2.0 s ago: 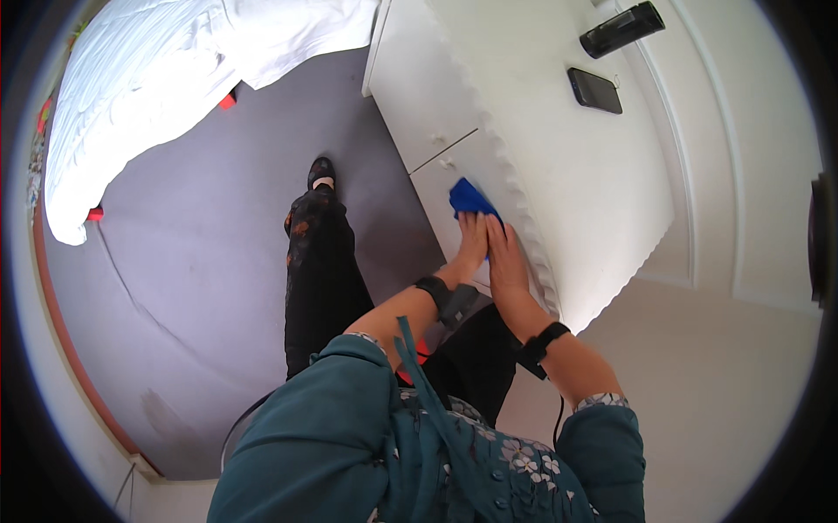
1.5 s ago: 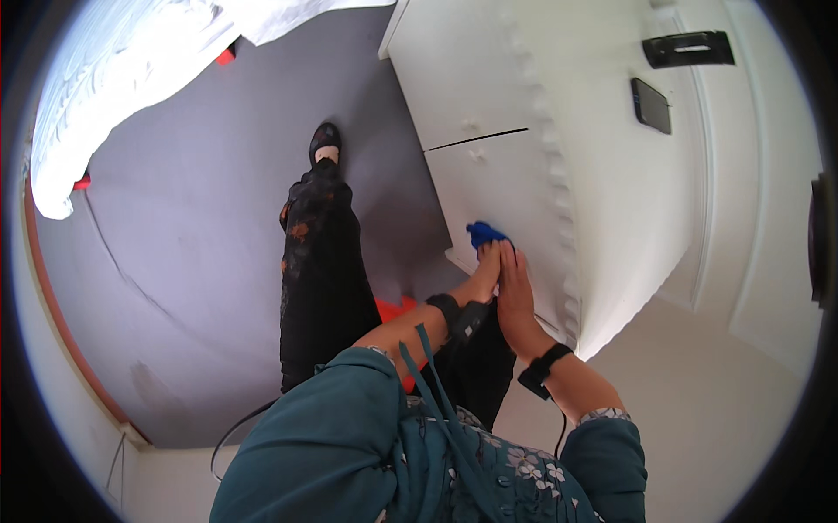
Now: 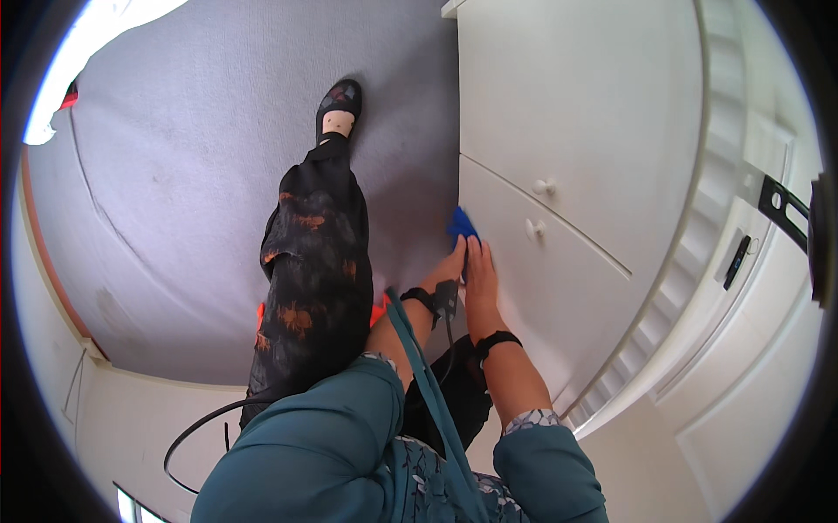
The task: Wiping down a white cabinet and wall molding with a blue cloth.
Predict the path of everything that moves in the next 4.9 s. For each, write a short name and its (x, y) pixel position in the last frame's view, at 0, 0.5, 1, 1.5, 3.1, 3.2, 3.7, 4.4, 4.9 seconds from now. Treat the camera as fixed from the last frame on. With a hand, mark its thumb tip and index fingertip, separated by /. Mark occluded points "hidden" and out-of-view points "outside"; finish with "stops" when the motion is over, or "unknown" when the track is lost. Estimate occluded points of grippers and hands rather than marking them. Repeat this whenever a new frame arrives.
blue cloth: (462, 228) (482, 237) (456, 349) (476, 444) (552, 380) (545, 359) (535, 374) (526, 329) (551, 333)
left hand: (459, 231)/(467, 241) (484, 240)/(492, 243) (504, 318)/(504, 313) (493, 445)/(499, 425) (578, 409)/(585, 395) (576, 407)/(582, 396) (566, 397)/(574, 383) (563, 373)/(577, 351) (573, 365)/(589, 348)

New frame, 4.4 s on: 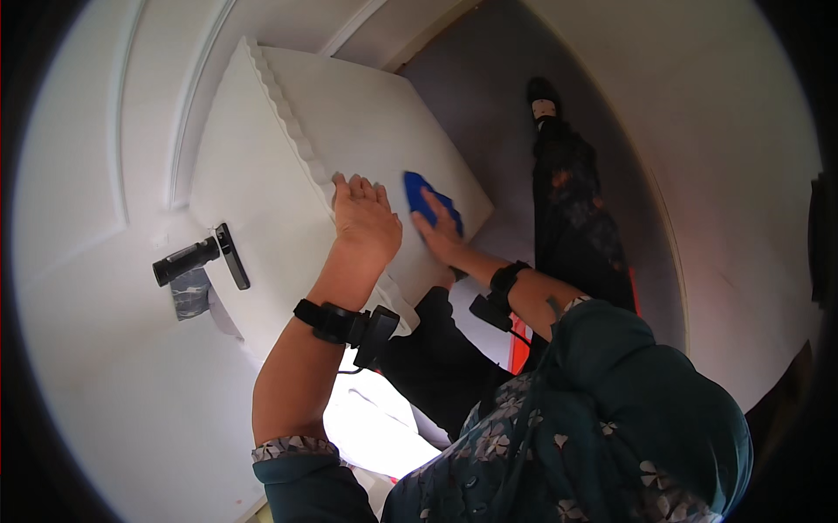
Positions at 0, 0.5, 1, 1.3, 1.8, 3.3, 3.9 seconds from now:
blue cloth: (429, 201) (410, 184) (414, 166) (408, 176) (450, 178) (463, 176) (436, 121)
left hand: (392, 216)/(379, 187) (382, 202)/(369, 169) (381, 183)/(367, 157) (397, 181)/(383, 153) (461, 172)/(444, 150) (416, 139)/(410, 126) (392, 105)/(388, 92)
right hand: (414, 218)/(425, 189) (395, 206)/(411, 176) (392, 187)/(406, 161) (375, 199)/(387, 163) (408, 192)/(423, 159) (439, 157)/(458, 158) (403, 119)/(418, 113)

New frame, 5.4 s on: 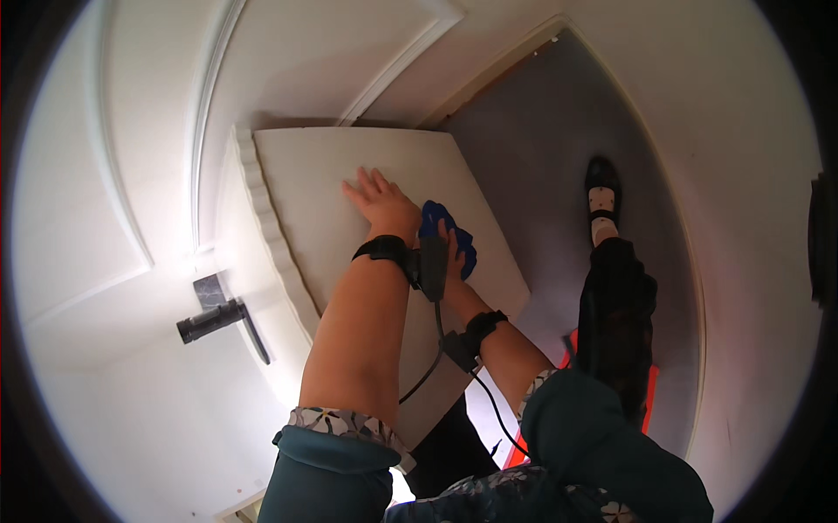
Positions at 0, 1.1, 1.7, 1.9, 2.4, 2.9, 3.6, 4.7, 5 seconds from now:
blue cloth: (450, 237) (419, 173) (331, 181) (364, 266) (382, 252) (420, 297) (433, 322) (439, 248) (505, 261)
left hand: (397, 202)/(385, 178) (315, 173)/(320, 150) (306, 152)/(298, 131) (333, 215)/(323, 190) (349, 279)/(344, 240) (375, 346)/(366, 316) (399, 353)/(389, 315) (410, 256)/(399, 217) (431, 242)/(425, 214)
right hand: (411, 252)/(429, 222) (376, 175)/(397, 155) (298, 218)/(298, 171) (343, 308)/(339, 253) (362, 275)/(359, 235) (409, 313)/(411, 299) (416, 334)/(437, 303) (412, 270)/(429, 236) (479, 252)/(499, 244)

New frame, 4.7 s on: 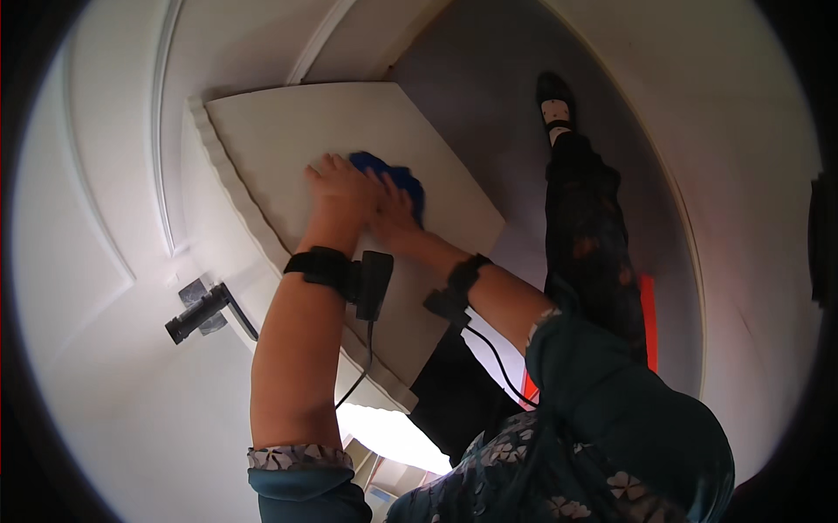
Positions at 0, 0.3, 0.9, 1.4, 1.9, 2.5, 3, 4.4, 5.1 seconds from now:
blue cloth: (394, 183) (461, 191) (470, 184) (442, 147) (386, 95) (385, 101) (374, 136) (359, 231) (278, 264)
left hand: (366, 189)/(352, 160) (385, 178)/(376, 157) (390, 149)/(384, 133) (376, 123)/(372, 110) (355, 109)/(348, 91) (316, 105)/(301, 84) (311, 113)/(294, 101) (320, 223)/(307, 198) (311, 330)/(277, 312)
right hand: (373, 207)/(383, 175) (434, 185)/(452, 177) (442, 174)/(460, 170) (414, 139)/(429, 134) (365, 97)/(376, 89) (363, 105)/(373, 91) (347, 160)/(350, 130) (371, 276)/(344, 235) (298, 292)/(273, 261)

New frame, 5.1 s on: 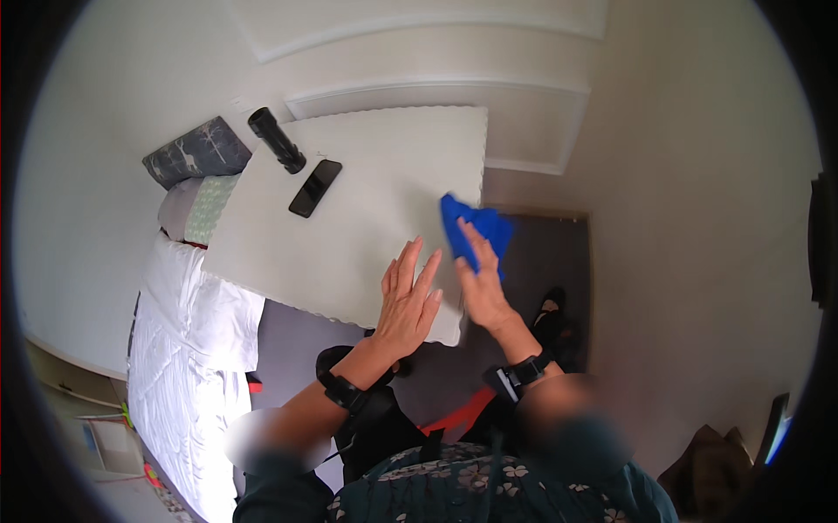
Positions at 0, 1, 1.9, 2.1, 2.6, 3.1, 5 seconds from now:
blue cloth: (477, 234) (434, 234) (385, 278) (396, 289) (419, 266) (415, 288) (427, 217)
left hand: (438, 293)/(439, 253) (427, 249)/(421, 214) (377, 303)/(367, 270) (387, 314)/(376, 279) unknown
right hand: (460, 262)/(464, 228) (430, 251)/(429, 222) (383, 309)/(380, 273) (391, 321)/(387, 284) (423, 293)/(418, 257) (416, 324)/(413, 284) (436, 248)/(425, 205)

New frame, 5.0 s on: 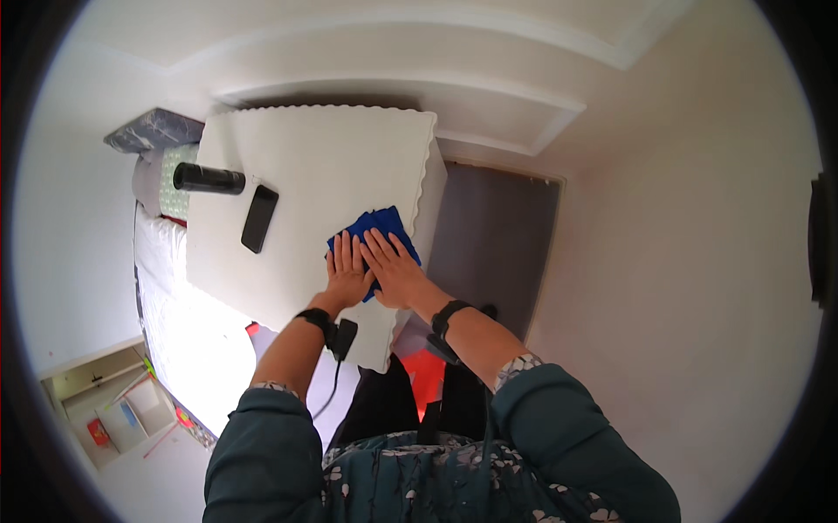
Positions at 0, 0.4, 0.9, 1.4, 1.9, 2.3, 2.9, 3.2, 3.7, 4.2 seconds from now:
blue cloth: (372, 242) (375, 235) (376, 223) (371, 213) (385, 213) (377, 224) (373, 256) (356, 245) (323, 201) hidden
left hand: (377, 268)/(356, 237) (381, 260)/(358, 230) (388, 240)/(363, 215) (391, 224)/(365, 202) (401, 227)/(373, 208) (401, 244)/(364, 221) (357, 269)/(346, 261) (340, 277)/(338, 254) (291, 219)/(283, 188) unknown
right hand: (377, 287)/(366, 242) (379, 281)/(365, 234) (389, 265)/(369, 219) (394, 248)/(370, 209) unknown

